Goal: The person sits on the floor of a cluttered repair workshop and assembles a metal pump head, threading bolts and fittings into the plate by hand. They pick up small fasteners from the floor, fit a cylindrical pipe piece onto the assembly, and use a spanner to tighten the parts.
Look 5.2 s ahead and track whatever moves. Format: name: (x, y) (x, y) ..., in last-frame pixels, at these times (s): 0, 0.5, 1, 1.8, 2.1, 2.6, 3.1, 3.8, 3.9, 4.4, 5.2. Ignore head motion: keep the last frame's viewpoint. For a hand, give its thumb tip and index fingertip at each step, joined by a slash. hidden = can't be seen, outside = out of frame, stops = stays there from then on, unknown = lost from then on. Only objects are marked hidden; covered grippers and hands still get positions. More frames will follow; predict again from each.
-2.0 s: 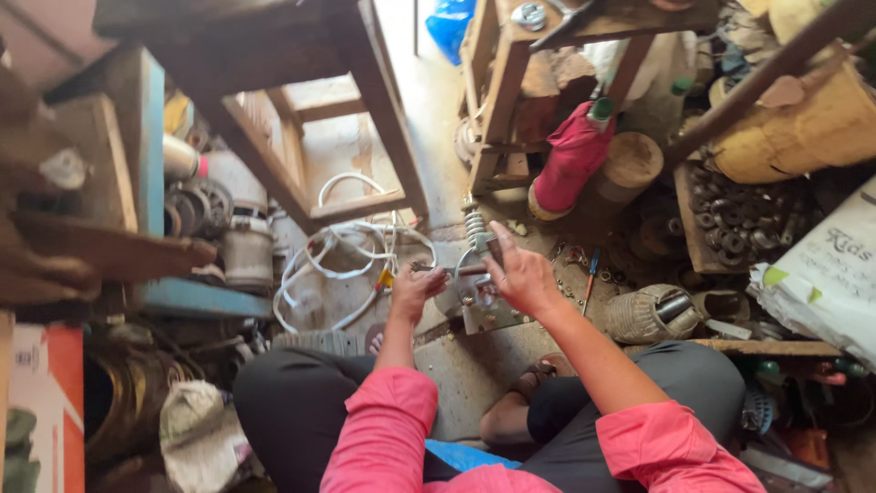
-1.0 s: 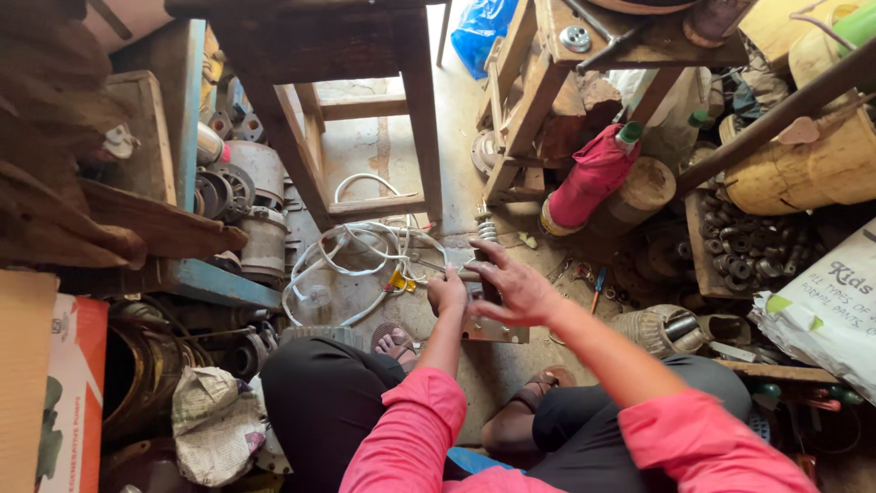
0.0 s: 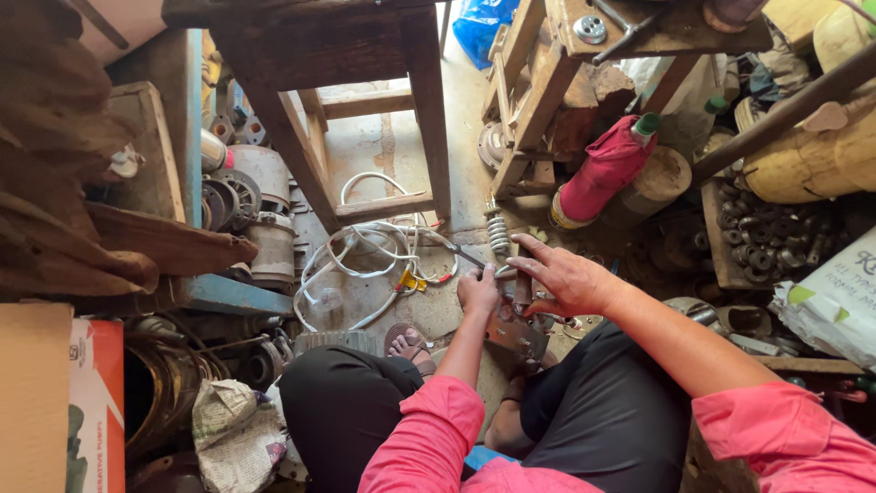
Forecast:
open-ended spanner: (474, 260) (469, 266) (473, 266) (487, 277) (491, 279) (494, 271) (500, 268) (505, 266) (507, 264) (503, 263) (506, 271)
rusty T-shaped socket wrench: (521, 275) (525, 272) (530, 269) (541, 287) (534, 295) (534, 291) (548, 290) (539, 290) (541, 290) (545, 287) (548, 274)
metal pump head assembly: (512, 315) (512, 315) (515, 313) (527, 321) (527, 324) (526, 317) (529, 321) (526, 319) (528, 321) (527, 322) (534, 311)
left hand: (491, 261)/(488, 274) (483, 254)/(471, 259) (489, 259)/(483, 273) (500, 274)/(499, 281) (503, 275)/(501, 283) (509, 272)/(507, 274) (514, 270)/(511, 273) (515, 265)/(514, 270) (516, 263)/(517, 270) (512, 261)/(517, 270) (516, 267)/(527, 279)
right hand: (529, 314)/(512, 260) (532, 313)/(518, 260) (541, 310)/(526, 258) (557, 323)/(555, 276) (526, 280)/(555, 271) (556, 322)/(539, 278) (550, 282)/(575, 253) (575, 315)/(540, 279) (572, 313)/(543, 280) (553, 318)/(564, 266) (571, 293)/(556, 264)

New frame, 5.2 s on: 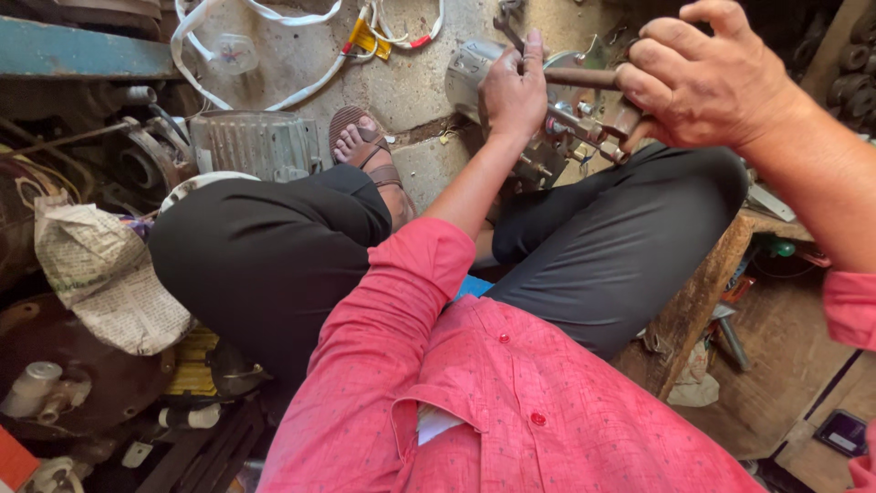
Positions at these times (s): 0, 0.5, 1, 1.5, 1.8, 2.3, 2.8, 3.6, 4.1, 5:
open-ended spanner: (516, 41) (516, 46) (516, 36) (516, 33) (512, 29) (495, 25) (499, 28) (498, 42) (480, 25) (472, 64)
rusty T-shaped socket wrench: (602, 79) (608, 82) (600, 80) (591, 88) (577, 79) (558, 58) (564, 61) (571, 84) (573, 82) (595, 59)
metal pump head assembly: (547, 120) (552, 117) (550, 118) (548, 121) (546, 115) (534, 108) (543, 111) (543, 118) (530, 115) (538, 109)
left hand: (535, 37)/(541, 59) (534, 41)/(543, 56) (534, 31)/(540, 49) (535, 30)/(538, 48) (531, 25)/(529, 48) (520, 9)/(512, 37) (518, 24)/(514, 39) (516, 34)/(518, 55) (501, 17)/(504, 38) (498, 50)/(503, 82)
right hand: (623, 117)/(623, 67) (617, 74)/(643, 78) (601, 93)/(602, 66) (641, 109)/(596, 86) (620, 105)/(583, 77) (597, 85)/(573, 66) (599, 94)/(567, 63) (610, 128)/(583, 89) (610, 127)/(585, 79) (621, 90)/(618, 57)

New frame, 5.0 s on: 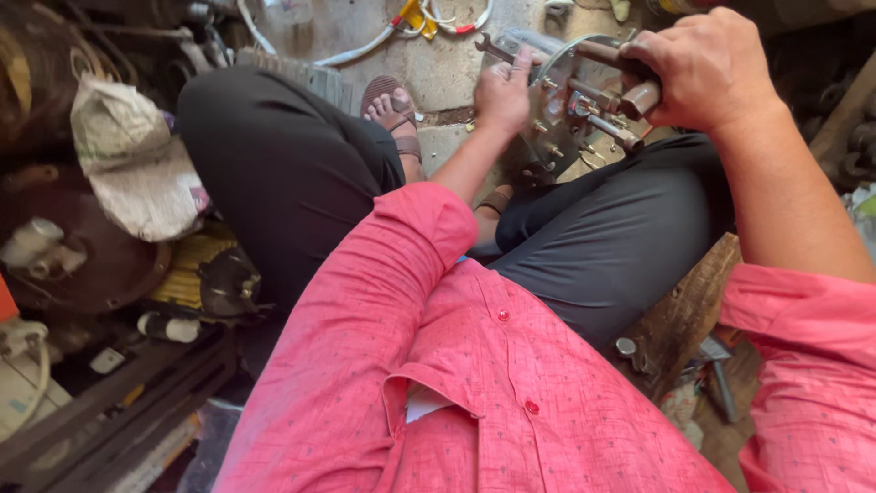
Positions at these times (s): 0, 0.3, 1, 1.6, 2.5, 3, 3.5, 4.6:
open-ended spanner: (504, 56) (523, 40) (544, 27) (541, 21) (536, 12) (542, 14) (538, 25) (541, 15)
rusty T-shaped socket wrench: (619, 59) (623, 49) (632, 54) (594, 67) (597, 69) (597, 80) (591, 70) (596, 61)
left hand: (530, 45)/(530, 79) (543, 37)/(540, 59) (568, 4)/(555, 19) (580, 4)/(564, 11) (550, 20)/(547, 32) (561, 27)/(547, 38) (562, 12)/(544, 32) (559, 17)/(544, 34)
right hand: (640, 94)/(640, 59) (650, 77)/(646, 49) (652, 73)/(658, 52) (625, 89)/(598, 63) (611, 67)/(648, 19) (597, 132)/(618, 63) (586, 82)/(605, 60) (588, 78)/(632, 62)

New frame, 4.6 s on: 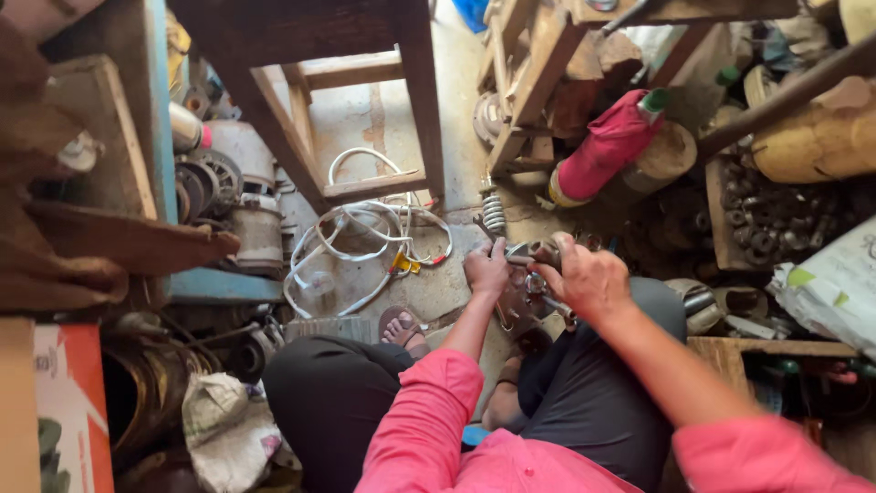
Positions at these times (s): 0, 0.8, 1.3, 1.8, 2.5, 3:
right hand: (534, 270)/(557, 252) (554, 252)/(531, 261) (561, 282)/(542, 272) (553, 297)/(544, 273) (586, 279)/(555, 260) (546, 298)/(541, 252)

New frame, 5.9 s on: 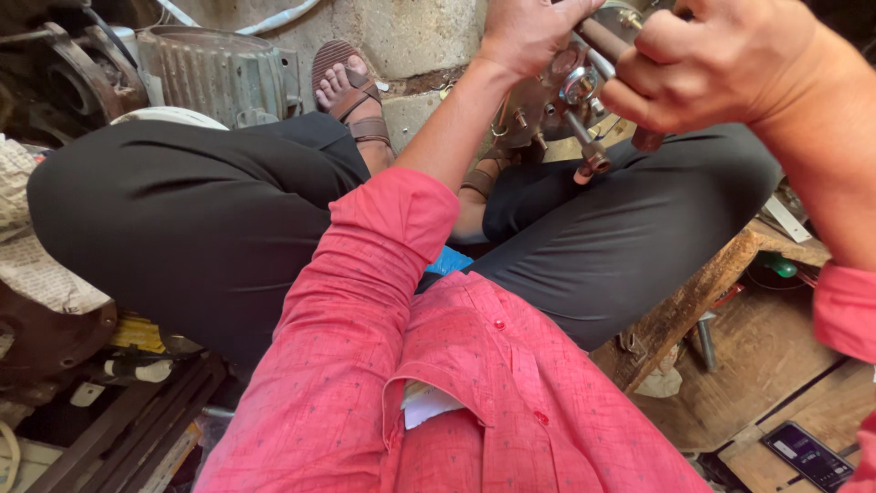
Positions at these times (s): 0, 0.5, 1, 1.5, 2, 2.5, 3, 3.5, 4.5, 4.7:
open-ended spanner: hidden hidden outside outside outside (470, 29) (484, 8) (528, 2) (538, 32) (533, 33)
rusty T-shaped socket wrench: (623, 53) (627, 50) (706, 60) (555, 59) outside outside outside (607, 47) (778, 122) (727, 59)
metal pump head assembly: (561, 86) (565, 84) (548, 52) (564, 34) (593, 11) (577, 10) (584, 2) (538, 117) (573, 112) (582, 104)
left hand: outside/(581, 2) outside outside outside outside (504, 0)/outside outside (550, 38)/(536, 38) (575, 56)/(567, 54) (569, 46)/(563, 47)
right hand: (639, 93)/(656, 76) (622, 66)/(652, 65) (673, 93)/(709, 45) (537, 96)/(554, 73) outside outside outside (603, 51)/(601, 44) (785, 139)/(795, 94) (729, 73)/(735, 37)

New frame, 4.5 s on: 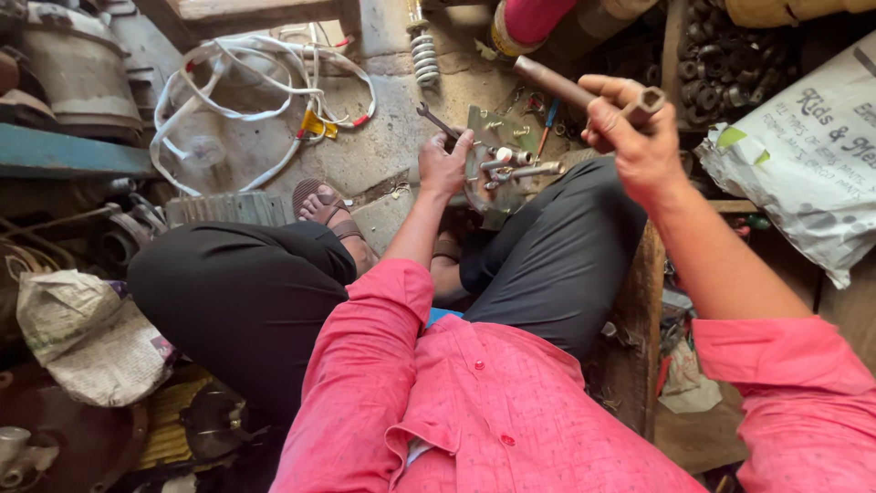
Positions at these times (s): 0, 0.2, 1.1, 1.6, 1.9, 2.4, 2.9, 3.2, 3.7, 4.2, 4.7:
open-ended spanner: (442, 126) (440, 129) (453, 114) (459, 113) (461, 110) (462, 112) (460, 116) (461, 122) (458, 124) (460, 129) (465, 121)
rusty T-shaped socket wrench: (589, 100) (547, 86) (554, 158) (513, 157) (497, 154) (507, 163) stops
metal pump head assembly: (489, 167) (493, 161) (478, 189) stops
left hand: (471, 130)/(468, 134) (466, 128)/(464, 132) (459, 121)/(469, 142) (470, 116)/(475, 135) (471, 115)/(479, 134) (472, 120)/(476, 138) (472, 126)/(476, 127) (479, 130)/(474, 136) (485, 141)/(473, 141) (485, 142)/(474, 143) (487, 132)/(476, 129)
right hand: (595, 105)/(589, 84) (552, 91)/(546, 74) (566, 184)/(547, 155) (533, 164)/(503, 158) (520, 161)/(497, 155) (524, 177)/(512, 152) (525, 209)/(513, 168) (517, 219)/(515, 165) (499, 223)/(520, 161) (480, 191)/(529, 167) (524, 184)/(519, 167)

